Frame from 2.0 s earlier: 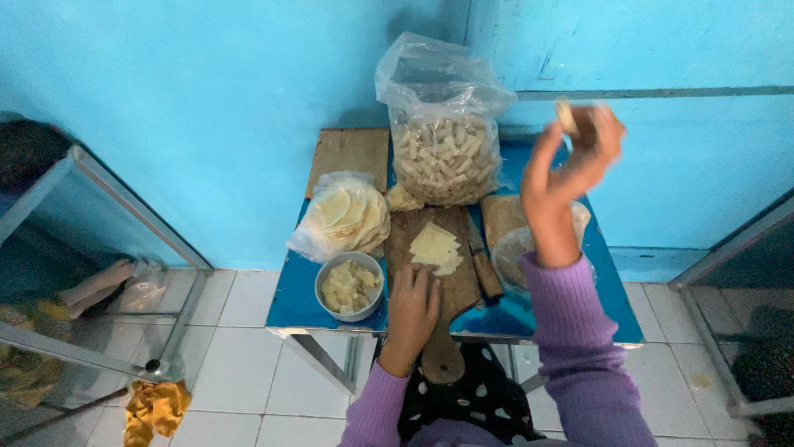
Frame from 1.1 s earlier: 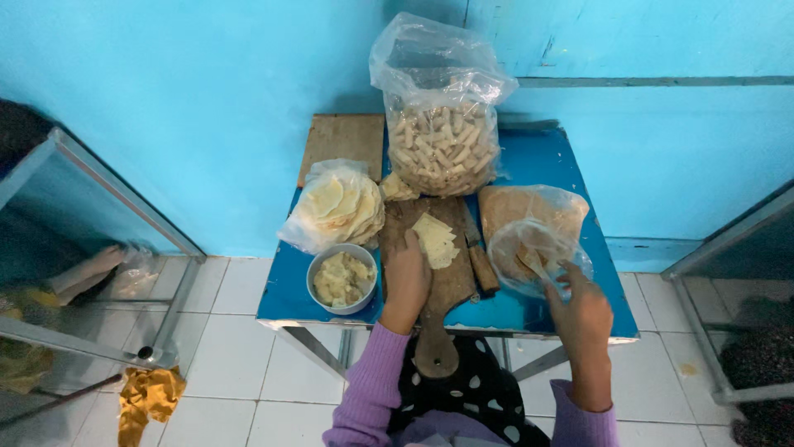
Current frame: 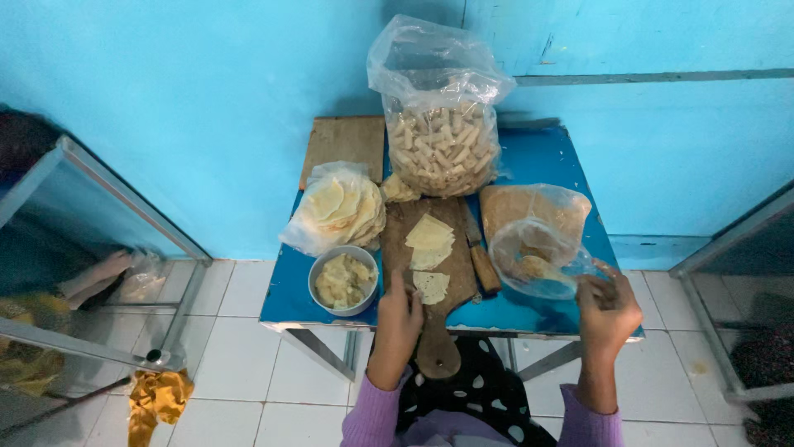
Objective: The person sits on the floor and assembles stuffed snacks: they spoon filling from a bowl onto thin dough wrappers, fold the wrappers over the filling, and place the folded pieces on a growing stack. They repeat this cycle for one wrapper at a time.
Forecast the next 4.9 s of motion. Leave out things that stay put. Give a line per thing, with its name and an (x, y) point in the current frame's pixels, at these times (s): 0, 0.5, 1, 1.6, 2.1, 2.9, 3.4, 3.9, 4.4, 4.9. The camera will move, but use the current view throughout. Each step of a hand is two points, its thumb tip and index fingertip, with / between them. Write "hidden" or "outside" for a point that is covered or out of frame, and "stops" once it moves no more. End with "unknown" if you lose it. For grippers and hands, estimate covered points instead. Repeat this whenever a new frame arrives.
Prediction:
small pale spoon: (553, 273) (445, 290) (534, 269) (547, 270) (484, 286) (540, 273) stops
left hand: (418, 295)/(406, 266) (409, 299)/(395, 269) (410, 299)/(394, 272) (414, 300)/(396, 271) (413, 299)/(398, 270) (407, 296)/(405, 276) (418, 301)/(419, 289) (421, 306)/(426, 297) (422, 303)/(420, 290) (423, 307)/(425, 299)
right hand: (583, 281)/(595, 265) (471, 294)/(475, 282) (560, 281)/(572, 276) (568, 271)/(585, 256) (514, 286)/(525, 269) (562, 283)/(572, 275) (460, 293)/(469, 271) (444, 290)/(447, 260) (438, 299)/(440, 269) (443, 309)/(436, 275)

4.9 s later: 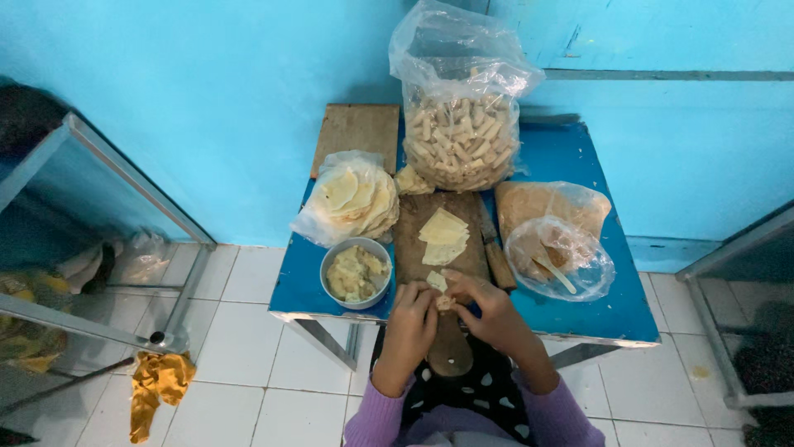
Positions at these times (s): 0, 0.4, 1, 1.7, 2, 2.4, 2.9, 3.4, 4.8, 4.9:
thin dough wrapper: (440, 291) (438, 287) (437, 284) (435, 281) (435, 281) (434, 279) (431, 275) (442, 275) hidden hidden
left hand: (434, 303)/(436, 295) (438, 308)/(439, 296) (431, 294)/(434, 289) (435, 296)/(434, 289) (430, 288)/(433, 280) (426, 281)/(424, 276) (421, 282)/(421, 264) (445, 282)/(417, 246) (436, 251)/(426, 238) (432, 257)/(424, 243)
right hand: (454, 306)/(449, 271) (449, 298)/(444, 266) (446, 291)/(441, 261) (446, 290)/(439, 261) (447, 285)/(438, 258) (442, 286)/(433, 259) (444, 281)/(432, 252) (452, 278)/(447, 243) (562, 284)/(581, 264) (561, 282)/(580, 261)

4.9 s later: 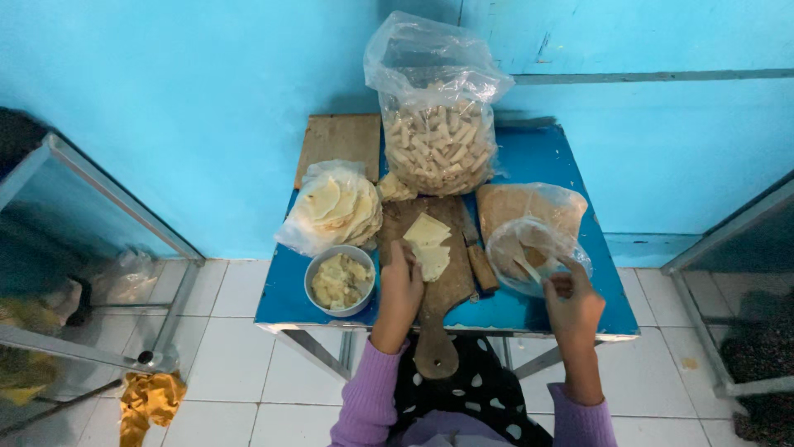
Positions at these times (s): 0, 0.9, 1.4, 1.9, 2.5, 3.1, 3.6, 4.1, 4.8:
small pale spoon: (530, 268) (546, 260) (535, 277) (443, 289) (443, 288) (497, 274) (518, 273) (542, 271) (542, 271)
thin dough wrapper: (431, 261) (426, 289) stops
left hand: (417, 261)/(409, 248) (407, 297)/(396, 266) (413, 302)/(393, 266) (411, 301)/(386, 269) (414, 292)/(383, 262) (412, 299)/(383, 267) (410, 298)/(411, 285) (418, 301)/(421, 293) (417, 302)/(418, 287)
right hand: (545, 280)/(561, 259) (554, 272)/(566, 254) (563, 286)/(578, 273) (470, 289)/(473, 275) (469, 291)/(472, 279) (531, 280)/(536, 270) (504, 281)/(518, 258) (439, 288)/(440, 255) (435, 294)/(443, 257)

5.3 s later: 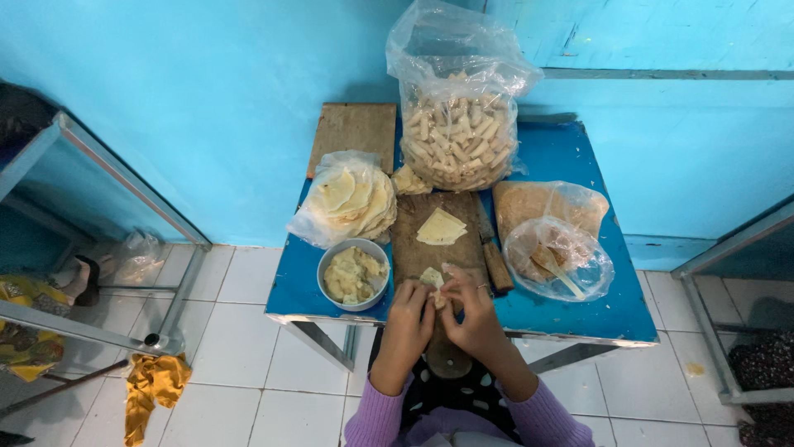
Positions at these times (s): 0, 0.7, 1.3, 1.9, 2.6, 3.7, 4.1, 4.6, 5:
thin dough wrapper: (433, 284) (434, 282) (434, 280) (430, 279) (427, 275) (428, 269) (423, 263) (448, 273) hidden
left hand: (430, 302)/(432, 290) (432, 302)/(433, 296) (426, 292)/(426, 289) (428, 295)/(426, 291) (422, 284)/(422, 280) (417, 284)/(418, 265) (419, 277)/(416, 251) (445, 279)/(428, 256) (443, 249)/(430, 233)
right hand: (445, 302)/(446, 266) (447, 299)/(445, 272) (442, 289)/(432, 264) (439, 293)/(430, 263) (437, 281)/(425, 249) (439, 281)/(427, 247) (434, 267)/(417, 237) (455, 277)/(450, 234) unknown

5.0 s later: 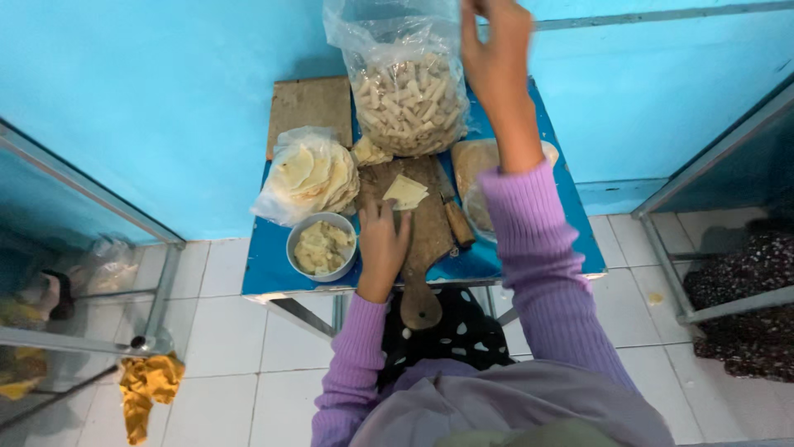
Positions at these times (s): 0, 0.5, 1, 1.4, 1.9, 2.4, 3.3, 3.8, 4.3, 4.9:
small pale spoon: (515, 221) (515, 221) (515, 221) (521, 210) (523, 216) (432, 241) (429, 233) (510, 219) stops
thin dough wrapper: (406, 191) (408, 191) (411, 191) (411, 232) (408, 240) (404, 243) (403, 244) (407, 242) (407, 242) (399, 237)
left hand: (408, 214)/(394, 199) (405, 202)/(382, 184) (398, 185)/(392, 175) (398, 235)/(390, 220) (391, 252)/(370, 231) (386, 255)/(370, 230) (388, 256)/(368, 232) (394, 250)/(383, 233) (398, 256)/(395, 241) (398, 259)/(397, 245)

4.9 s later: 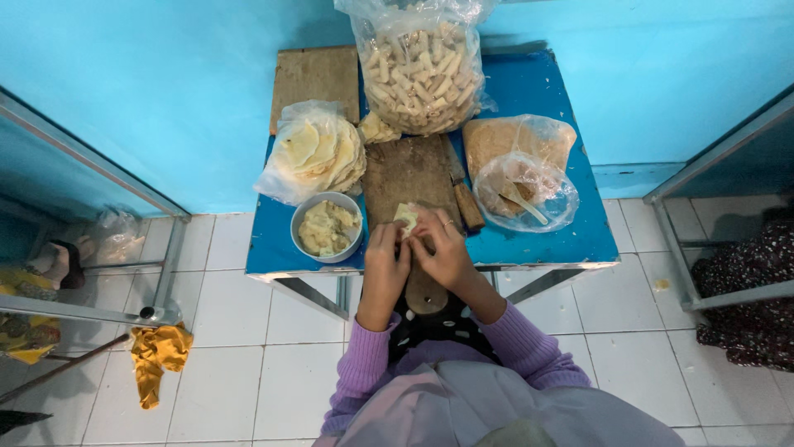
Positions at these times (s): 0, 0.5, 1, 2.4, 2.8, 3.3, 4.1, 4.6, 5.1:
left hand: (405, 242)/(404, 228) (410, 247)/(406, 237) (403, 237)/(403, 229) (399, 225)/(396, 219) (397, 222)/(392, 204) (418, 232)/(398, 209) (408, 235)/(398, 229) (411, 218)/(405, 208) (400, 241)/(394, 216)
right hand: (413, 239)/(413, 206) (423, 242)/(412, 219) (420, 234)/(411, 210) (411, 219)/(397, 195) (410, 216)/(398, 186) (441, 224)/(429, 177) (523, 167)/(532, 142) (531, 206)/(540, 195) (532, 203)/(541, 190)

